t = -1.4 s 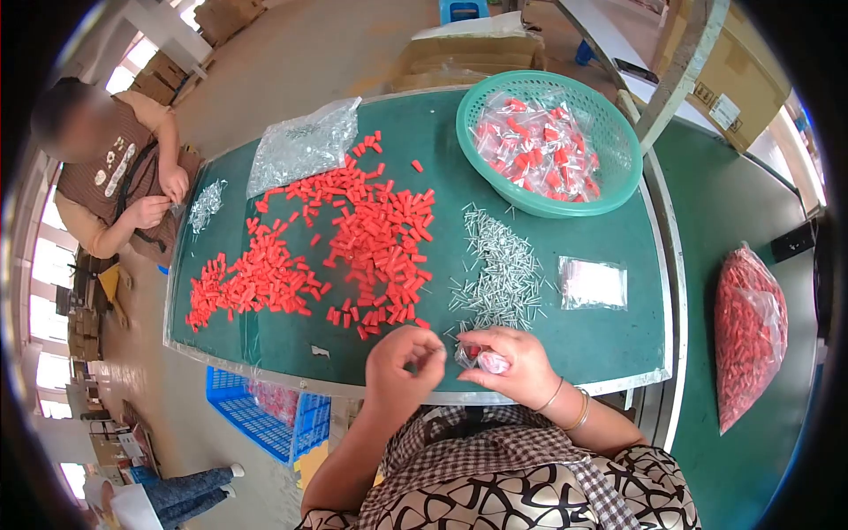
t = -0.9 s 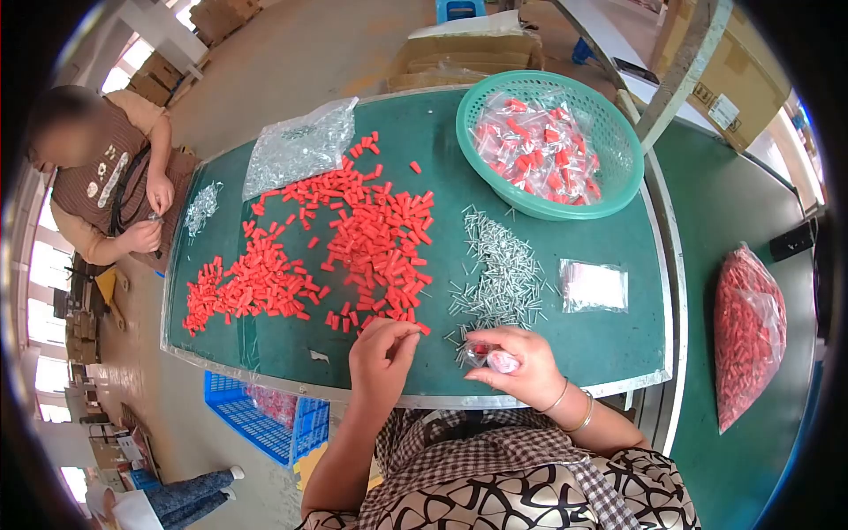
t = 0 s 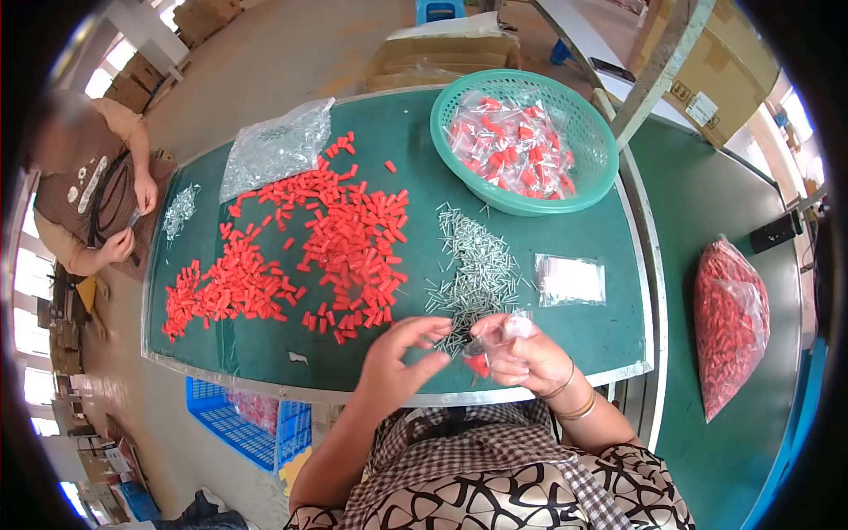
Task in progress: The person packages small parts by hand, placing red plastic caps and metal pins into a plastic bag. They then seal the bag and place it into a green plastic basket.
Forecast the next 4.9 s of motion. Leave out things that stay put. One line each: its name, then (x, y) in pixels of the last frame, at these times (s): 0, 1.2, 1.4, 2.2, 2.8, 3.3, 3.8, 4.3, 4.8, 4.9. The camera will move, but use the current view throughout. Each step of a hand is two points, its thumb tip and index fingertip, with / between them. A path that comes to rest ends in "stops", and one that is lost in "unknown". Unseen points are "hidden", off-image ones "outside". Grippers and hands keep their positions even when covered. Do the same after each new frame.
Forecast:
small clear zip bag: (480, 356) (440, 351) (441, 357) (440, 355) (497, 240) hidden hidden hidden hidden hidden
small clear zip bag: hidden hidden hidden hidden hidden hidden hidden (430, 343) (410, 333) (406, 341)
bundle of empty zip bags: (517, 327) (481, 352) (482, 352) (478, 349) (579, 247) (465, 315) (451, 330) (462, 332) (463, 321) (455, 325)
left hand: (444, 353)/(445, 332) (433, 354)/(431, 347) (431, 355)/(428, 353) (430, 355)/(429, 352) (397, 341)/(403, 337) (415, 351)/(414, 343) (425, 340)/(412, 323) (412, 338)/(406, 333) (385, 336)/(382, 332) (388, 340)/(385, 336)
right hand: (512, 344)/(473, 331) (451, 356)/(452, 351) (453, 358)/(454, 354) (451, 353)/(454, 348) (533, 240)/(536, 231) (463, 285)/(445, 282) (436, 315)/(425, 302) (443, 320)/(432, 308) (431, 332)/(427, 315) (424, 339)/(422, 323)

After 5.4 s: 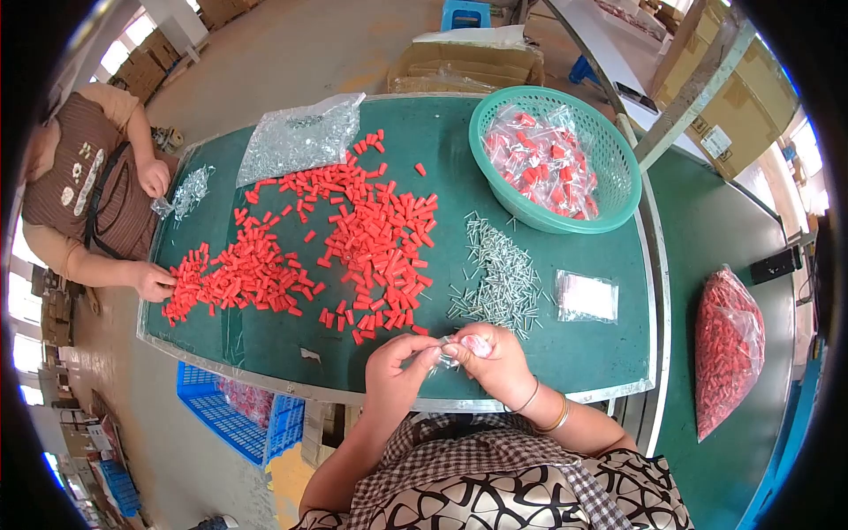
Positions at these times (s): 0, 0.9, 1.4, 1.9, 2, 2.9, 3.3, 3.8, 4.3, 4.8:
small clear zip bag: (441, 358) (440, 349) (439, 344) (440, 363) (440, 365) (431, 361) (428, 340) (432, 352) (434, 343) (442, 356)
bundle of empty zip bags: (476, 346) (474, 359) (493, 344) (478, 355) (477, 356) (481, 352) (476, 361) (464, 365) (461, 373) (468, 377)
left hand: (435, 352)/(436, 345) (452, 361)/(456, 356) (422, 344)/(426, 341) (434, 355)/(440, 349) (435, 355)/(440, 350) (423, 351)/(422, 341) (434, 359)/(426, 352) (428, 362)/(425, 359) (430, 352)/(425, 342) (429, 359)/(424, 326)
right hand: (446, 349)/(450, 350) (445, 370)/(446, 360) (460, 350)/(456, 344) (446, 358)/(451, 362) (444, 358)/(455, 363) (450, 363)/(448, 365) (445, 361)/(450, 359) (444, 365)/(442, 358) (444, 365)/(450, 363) (450, 382)/(443, 339)

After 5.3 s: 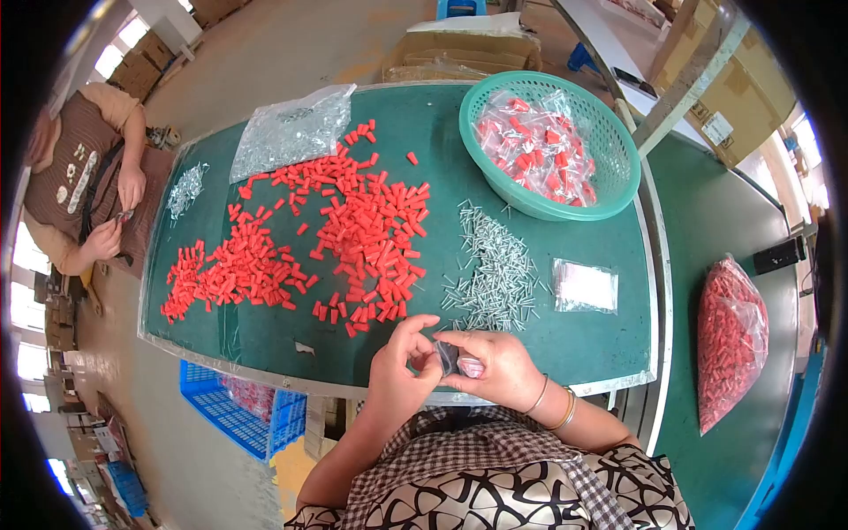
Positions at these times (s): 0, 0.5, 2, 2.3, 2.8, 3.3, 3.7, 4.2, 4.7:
small clear zip bag: (447, 358) (474, 353) (469, 346) (472, 347) (484, 345) (479, 344) (483, 332) (490, 334) (510, 309)
bundle of empty zip bags: (470, 367) (502, 361) (499, 347) (500, 339) (507, 337) (513, 335) (510, 333) (514, 333) (540, 316)
left hand: (434, 358)/(432, 320) (417, 299)/(421, 290) (453, 302)/(450, 297) (458, 298)/(454, 295) (468, 280)/(463, 278) (436, 296)/(431, 287) (436, 318)/(433, 307) (471, 335)/(471, 326) (453, 294)/(455, 286)
right hand: (446, 382)/(443, 338) (468, 380)/(468, 338) (471, 367)/(466, 330) (484, 360)/(472, 328) (499, 357)/(484, 325) (489, 358)/(480, 326) (484, 357)/(476, 321) (486, 356)/(479, 321) (505, 334)/(506, 294)

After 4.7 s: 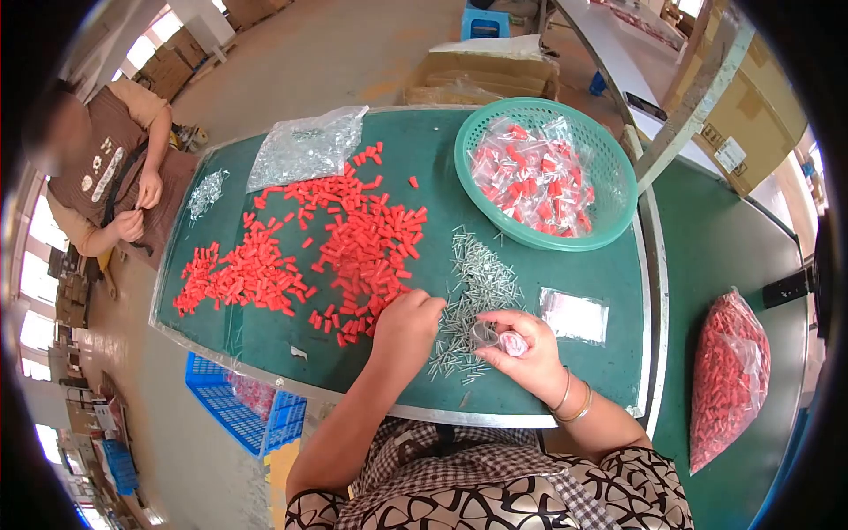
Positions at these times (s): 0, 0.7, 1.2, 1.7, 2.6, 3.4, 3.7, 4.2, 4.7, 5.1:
small clear zip bag: (484, 334) (481, 332) (479, 335) (479, 334) (490, 339) (473, 344) stops
left hand: (436, 315)/(438, 308) (465, 342)/(465, 332) (391, 307)/(386, 288) (391, 303)/(390, 295) (474, 344)/(489, 325) (457, 347)/(460, 341) (456, 349)/(458, 340) (466, 345)/(467, 339) (450, 347)/(452, 342) (454, 346)/(454, 342)
right hand: (478, 358)/(481, 320) (474, 352)/(479, 316) (475, 355)/(477, 320) (475, 354)/(477, 320) (478, 351)/(481, 318) (487, 347)/(485, 333) stops

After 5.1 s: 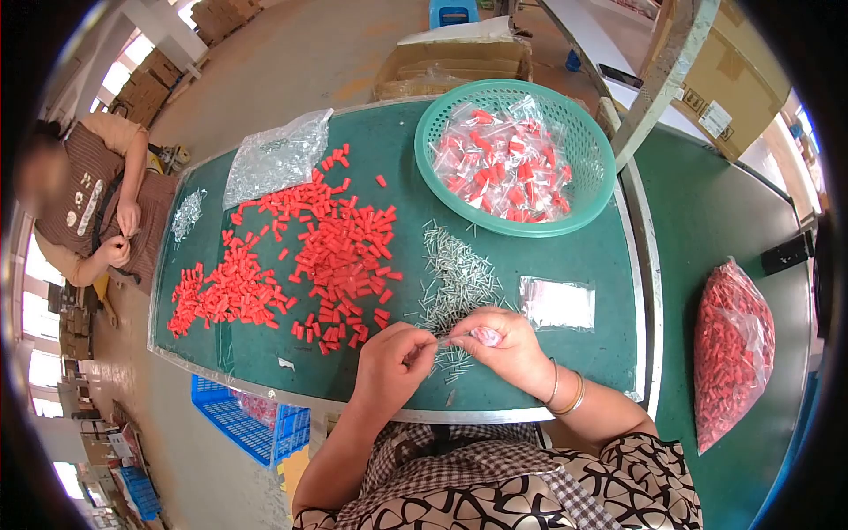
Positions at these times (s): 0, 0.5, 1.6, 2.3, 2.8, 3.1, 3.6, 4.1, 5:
small clear zip bag: (444, 343) (448, 343) (450, 339) (449, 257) hidden hidden hidden hidden hidden
small clear zip bag: hidden hidden hidden hidden hidden hidden hidden (455, 309) (491, 351)
bundle of empty zip bags: (485, 335) (488, 333) (493, 329) (516, 304) (508, 308) (501, 311) (495, 316) (502, 308) (510, 301)
left hand: (429, 347)/(428, 343) (440, 347)/(438, 341) (443, 343)/(442, 341) (411, 255)/(423, 250) (481, 315)/(476, 305) (471, 316)/(470, 313) (472, 326)/(463, 326) (438, 312)/(435, 311) (470, 368)/(458, 366)
right hand: (459, 342)/(457, 336) (457, 345)/(457, 340) (459, 341)/(458, 339) (497, 295)/(483, 297) (504, 294)/(489, 272) (495, 302)/(479, 281) (481, 317)/(469, 292) (493, 302)/(491, 290) (489, 302)/(486, 290)

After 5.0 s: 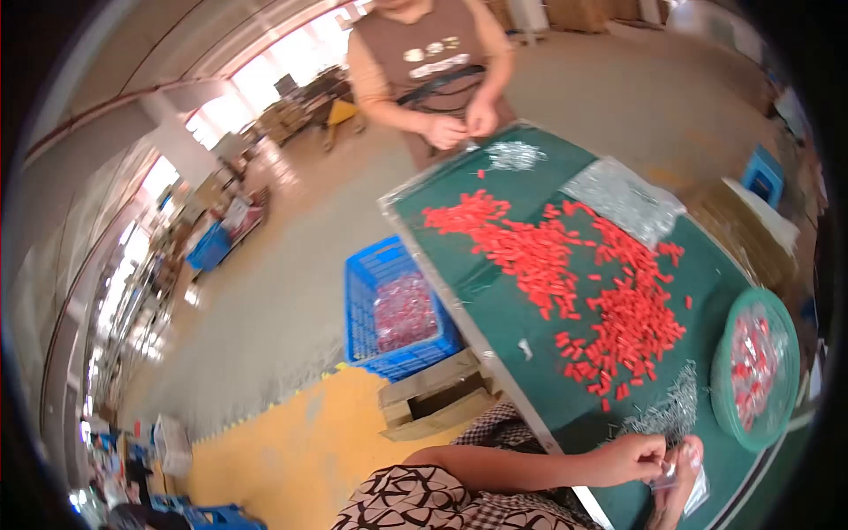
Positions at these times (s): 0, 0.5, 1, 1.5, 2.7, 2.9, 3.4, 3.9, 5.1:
small clear zip bag: (662, 477) (640, 424) (584, 399) (525, 370) (584, 410) (584, 412) (586, 419) (588, 428) (585, 434)
bundle of empty zip bags: (692, 457) (664, 443) (631, 425) (592, 403) (610, 422) (611, 429) (614, 432) (613, 440) (615, 443)
left hand: (654, 477)/(650, 470) (619, 483)/(619, 471) (563, 421)/(557, 420) (500, 367)/(498, 367) (576, 405)/(578, 404) (579, 404)/(581, 403) (581, 410)/(583, 411) (584, 422)/(585, 419) (587, 420)/(589, 420)
right hand: (686, 447)/(686, 438) (629, 412)/(633, 397) (549, 398)/(561, 382) (567, 392)/(568, 384) (590, 408)/(586, 412) (588, 416)/(586, 420) (598, 423)/(587, 426) (589, 429)/(590, 437) (592, 429)/(594, 437)

